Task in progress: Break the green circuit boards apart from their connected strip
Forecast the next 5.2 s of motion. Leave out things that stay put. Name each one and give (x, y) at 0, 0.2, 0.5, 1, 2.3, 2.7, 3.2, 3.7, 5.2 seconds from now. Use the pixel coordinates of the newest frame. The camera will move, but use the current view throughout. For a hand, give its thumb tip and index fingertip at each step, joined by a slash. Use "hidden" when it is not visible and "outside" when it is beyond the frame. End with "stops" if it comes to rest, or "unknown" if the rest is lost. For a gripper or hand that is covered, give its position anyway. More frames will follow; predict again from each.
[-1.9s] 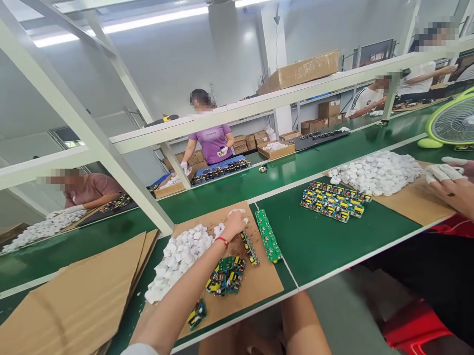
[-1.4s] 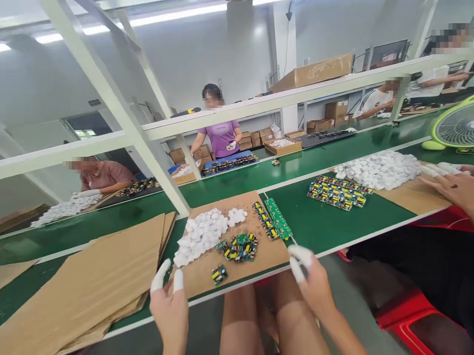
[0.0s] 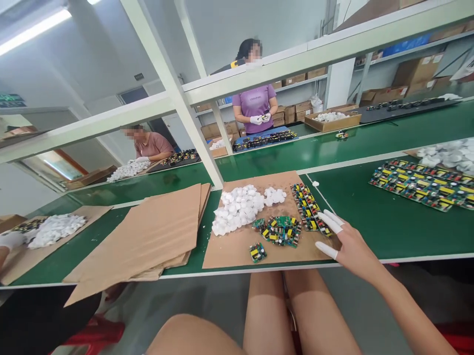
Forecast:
green circuit board strip: (316, 211) (316, 206) (307, 193) (322, 187) (265, 174) (268, 174) (272, 175) (275, 181) (271, 179)
right hand: (320, 238)/(320, 214) (328, 231)/(326, 213) (313, 228)/(298, 215) (344, 192)/(341, 189) (295, 176)/(291, 176) (293, 178)/(291, 175) (307, 175)/(305, 172) (310, 181)/(304, 182) (290, 181)/(288, 184)

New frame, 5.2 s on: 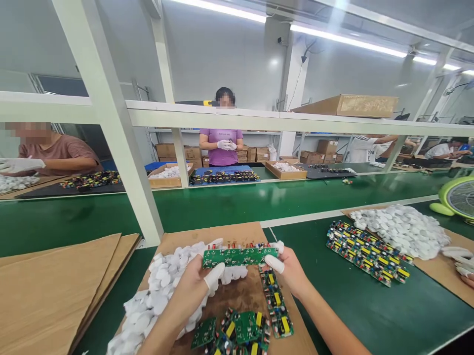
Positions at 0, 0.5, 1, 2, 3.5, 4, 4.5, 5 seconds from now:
green circuit board strip: (240, 256) (235, 254) (221, 248) (241, 259) (283, 233) (274, 237) (307, 294) (298, 290)
green circuit board strip: (275, 301) (275, 301) (275, 301) (275, 301) (275, 301) (275, 301) (275, 301) (273, 276)
left hand: (229, 269)/(223, 251) (215, 265)/(210, 273) (215, 260)/(211, 261) (233, 261)/(230, 259) (276, 244)/(273, 230) (270, 236)/(272, 230) (304, 291)/(312, 288) (290, 341)/(287, 314)
right hand: (263, 257)/(260, 257) (261, 252)/(258, 252) (300, 227)/(299, 218) (272, 250)/(263, 238) (291, 233)/(286, 227) (280, 237)/(278, 229) (301, 234)/(299, 228) (297, 233)/(297, 231)

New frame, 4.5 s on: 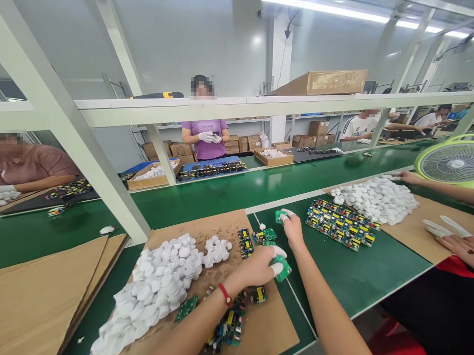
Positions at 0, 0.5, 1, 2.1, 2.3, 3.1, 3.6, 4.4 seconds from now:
green circuit board strip: (249, 252) (250, 258) (238, 235) (224, 248) (209, 235) (212, 238) (213, 243) (254, 218)
small green circuit board: hidden hidden hidden (265, 217) (279, 213) (273, 220) (269, 226) hidden
left hand: (276, 266)/(284, 263) (263, 308)/(263, 286) (216, 230)/(226, 226) (211, 254)/(212, 241) (193, 244)/(193, 232) (195, 243)/(198, 235) (196, 252)/(198, 243) (233, 232)/(234, 224)
right hand: (281, 217)/(279, 211) (277, 216)/(278, 214) (266, 216)/(264, 212) (265, 217)/(266, 209) (278, 212)/(280, 204) (264, 219)/(260, 210) (242, 240)/(240, 230) (265, 217)/(263, 211)

